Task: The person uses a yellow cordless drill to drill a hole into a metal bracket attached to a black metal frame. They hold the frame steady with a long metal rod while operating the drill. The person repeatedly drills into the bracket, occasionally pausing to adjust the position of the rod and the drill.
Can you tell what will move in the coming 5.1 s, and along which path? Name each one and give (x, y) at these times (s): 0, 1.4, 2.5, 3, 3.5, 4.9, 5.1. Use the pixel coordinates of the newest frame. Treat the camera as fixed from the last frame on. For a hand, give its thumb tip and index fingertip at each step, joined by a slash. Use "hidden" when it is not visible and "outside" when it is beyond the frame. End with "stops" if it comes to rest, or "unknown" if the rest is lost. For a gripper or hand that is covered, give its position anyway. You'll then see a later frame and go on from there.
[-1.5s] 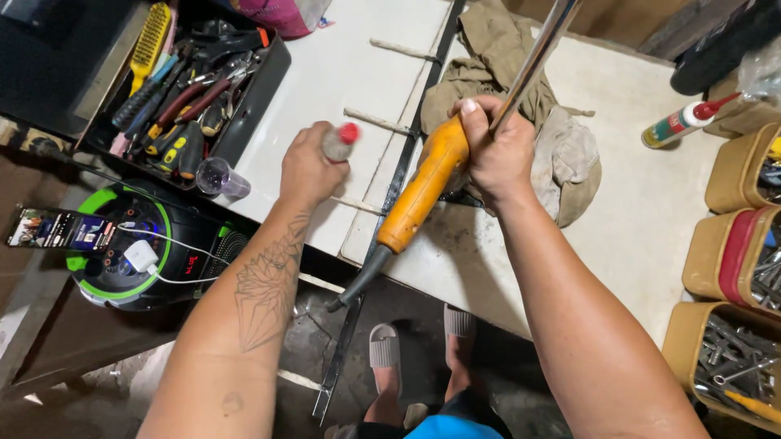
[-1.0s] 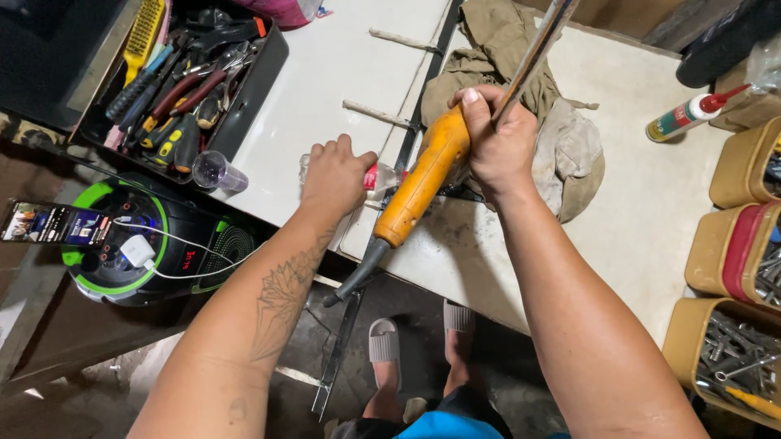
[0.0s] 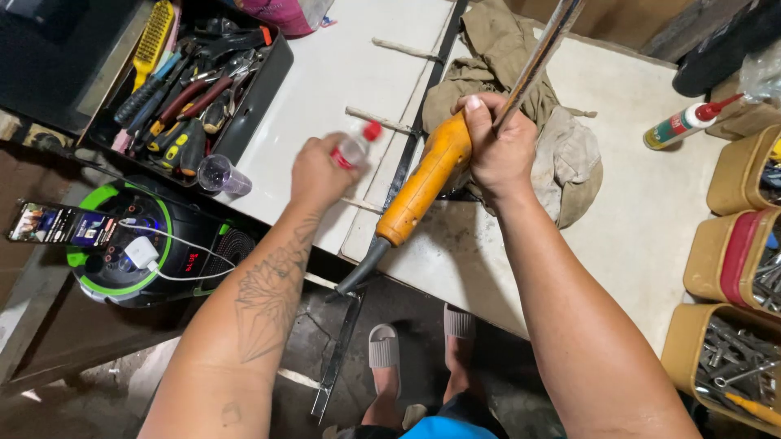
yellow electric drill: (430, 173) (455, 158) (463, 164) (413, 132) (430, 143) (449, 145) (449, 144)
small clear bottle with red cap: (350, 151) (317, 148) stops
long chrome rod with bracket: (522, 85) (527, 91) (525, 94) (498, 94) (514, 91) (529, 100) (527, 101)
left hand: (360, 178)/(350, 143) (417, 211)/(428, 175) (420, 232)/(438, 177) (379, 173)/(390, 140) (398, 187)/(398, 141) (419, 172)/(415, 148) (418, 166)/(415, 146)
right hand: (472, 98)/(460, 103) (520, 49)/(511, 97) (555, 58)/(521, 97) (519, 38)/(510, 77) (458, 90)/(452, 102) (468, 110)/(471, 116) (467, 111)/(469, 116)

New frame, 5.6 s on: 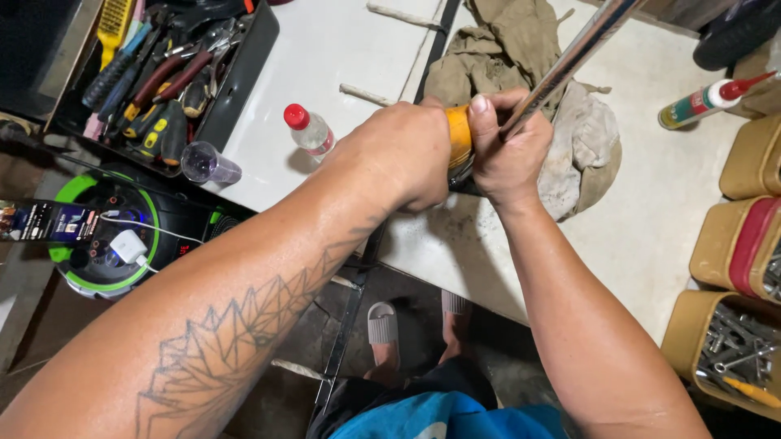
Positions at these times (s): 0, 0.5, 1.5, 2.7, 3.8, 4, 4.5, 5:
yellow electric drill: (459, 134) (463, 127) (471, 122) stops
long chrome rod with bracket: (549, 83) (553, 75) (566, 76) (563, 82) (559, 78) stops
left hand: (429, 162)/(420, 138) (432, 152)/(423, 137) (439, 150)/(427, 126) (434, 158)/(427, 133) (433, 146)/(424, 122) (430, 144)/(423, 123) (430, 155)/(424, 124) (420, 171)/(435, 122)
right hand: (482, 94)/(483, 104) (486, 85)/(485, 96) (495, 85)/(494, 94) (497, 86)/(495, 93) (499, 85)/(496, 93) (498, 85)/(494, 92) (500, 85)/(496, 93) (494, 90)/(492, 102)

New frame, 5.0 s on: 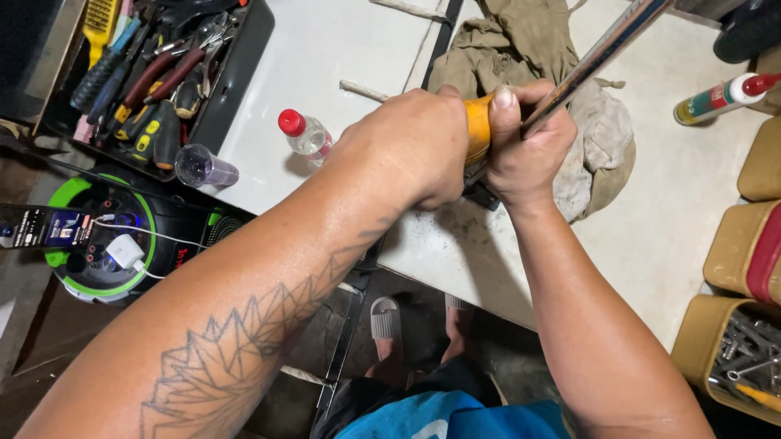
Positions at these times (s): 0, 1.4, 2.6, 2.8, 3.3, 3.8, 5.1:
yellow electric drill: (477, 127) (465, 145) (337, 236) (355, 241) (363, 253) (349, 259) (356, 250)
long chrome rod with bracket: (571, 82) (598, 102) (679, 172) (666, 186) (673, 178) (704, 165) (617, 175)
left hand: (425, 182)/(441, 127) (425, 199)/(421, 147) (327, 296)/(300, 230) (345, 301)/(318, 238) (351, 310)/(326, 250) (341, 322)/(310, 255) (347, 305)/(318, 240)
right hand: (504, 93)/(501, 104) (627, 108)/(539, 145) outside outside outside outside outside/(713, 156)

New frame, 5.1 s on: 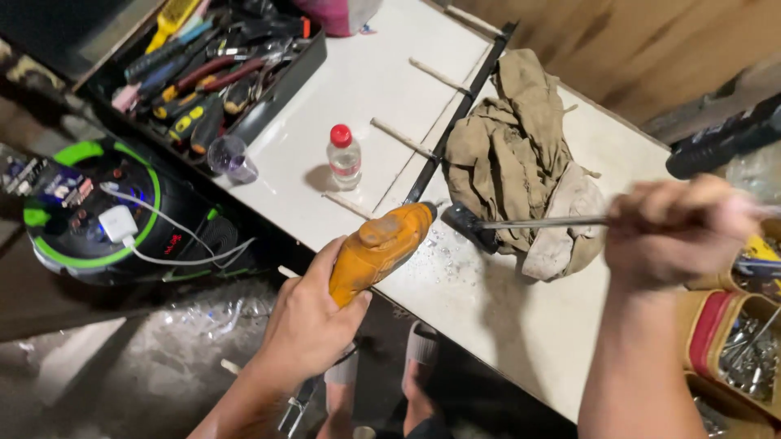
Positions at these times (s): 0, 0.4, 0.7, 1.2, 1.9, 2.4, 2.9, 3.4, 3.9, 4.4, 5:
yellow electric drill: (378, 250) (377, 256) (380, 286) (422, 309) (435, 297) (419, 287) (349, 256) (341, 245) (339, 241) (345, 247) (345, 247)
small clear bottle with red cap: (344, 159) (344, 159) (344, 159) (344, 159) (344, 159) (344, 159) (344, 159) (344, 159) (344, 159) (344, 159) (370, 173)
long chrome rod with bracket: (610, 221) (605, 162) (607, 152) (609, 155) (608, 148) (599, 138) (584, 129) (608, 146) (601, 148) (581, 147) (568, 126)
left hand: (362, 297)/(343, 235) (376, 293)/(364, 275) (384, 319)/(374, 307) (434, 340)/(430, 339) (463, 346)/(448, 355) (429, 325)/(420, 324) (331, 295)/(332, 286) (325, 274)/(321, 283) (334, 285)/(299, 257) (362, 205)/(324, 144) (367, 198)/(381, 161)
right hand: (731, 208)/(681, 216) (599, 164)/(563, 189) (587, 141)/(571, 186) (591, 147)/(570, 188) (578, 146)/(563, 185) (559, 151)/(552, 190) (543, 146)/(543, 183) (561, 142)/(544, 187) (559, 140)/(543, 184) (550, 135)/(527, 183) (542, 109)/(517, 159)

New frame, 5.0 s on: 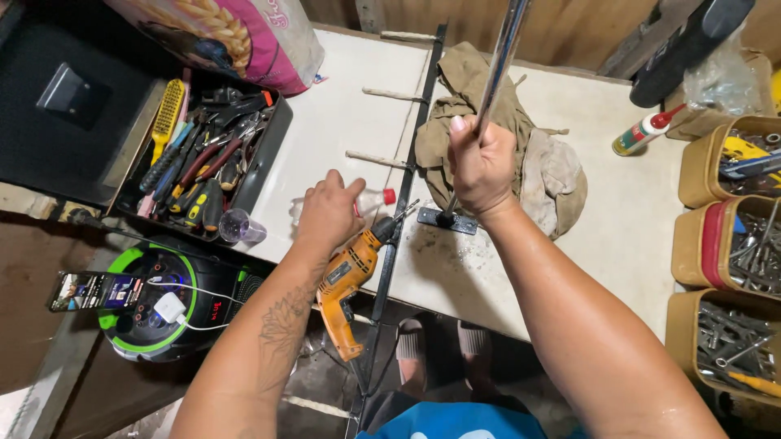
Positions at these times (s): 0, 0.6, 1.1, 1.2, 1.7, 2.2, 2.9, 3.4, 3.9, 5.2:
small clear bottle with red cap: (358, 202) (365, 193) (365, 190) (365, 189) (364, 191) (364, 190) (365, 175) (368, 178) (331, 166) (329, 171)
left hand: (361, 225)/(362, 189) (387, 184)/(387, 182) (387, 182)/(384, 181) (387, 182)/(384, 181) (389, 185)/(385, 184) (391, 183)/(386, 182) (407, 181)/(402, 178) (377, 179)/(386, 168) (349, 182)/(320, 153) (336, 302)/(312, 312)
right hand: (456, 116)/(453, 162) (447, 112)/(446, 157) (445, 108)/(446, 152) (445, 107)/(444, 151) (444, 106)/(445, 149) (439, 112)/(442, 156) (449, 116)/(443, 163) (447, 120)/(442, 171) (447, 120)/(444, 151) (478, 40)/(451, 103)

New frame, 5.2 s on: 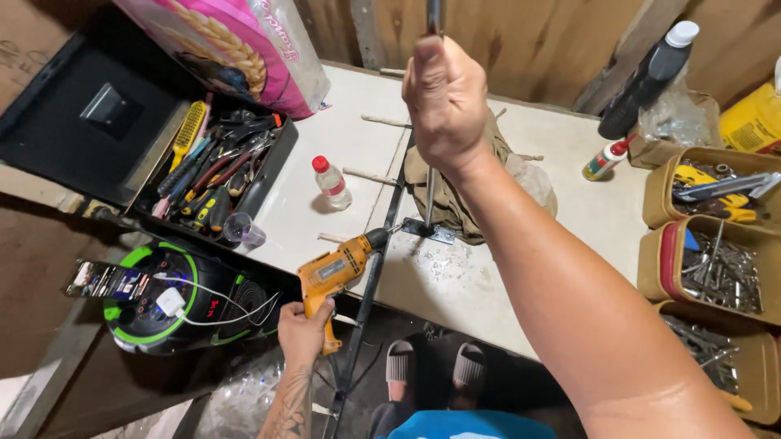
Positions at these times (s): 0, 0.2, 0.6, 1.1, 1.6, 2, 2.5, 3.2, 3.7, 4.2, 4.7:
yellow electric drill: (333, 271) (333, 271) (345, 251) (336, 232) (339, 228) (374, 200) (414, 203) (412, 180) stops
long chrome rod with bracket: (433, 110) (439, 109) (440, 116) (439, 113) (431, 124) (426, 138) (437, 136) (460, 135) stops
left hand: (329, 300)/(306, 310) (328, 298)/(303, 310) (334, 283)/(303, 279) (324, 259)/(295, 255) (326, 257)/(300, 243) (357, 227)/(350, 203) (430, 188)/(405, 180) (400, 197)/(393, 180) stops
right hand: (426, 54)/(417, 105) (428, 54)/(418, 96) (427, 55)/(419, 99) (439, 50)/(428, 101) (445, 39)/(437, 98) (431, 52)/(427, 110) (412, 164)/(405, 154) (418, 161)/(408, 159) stops

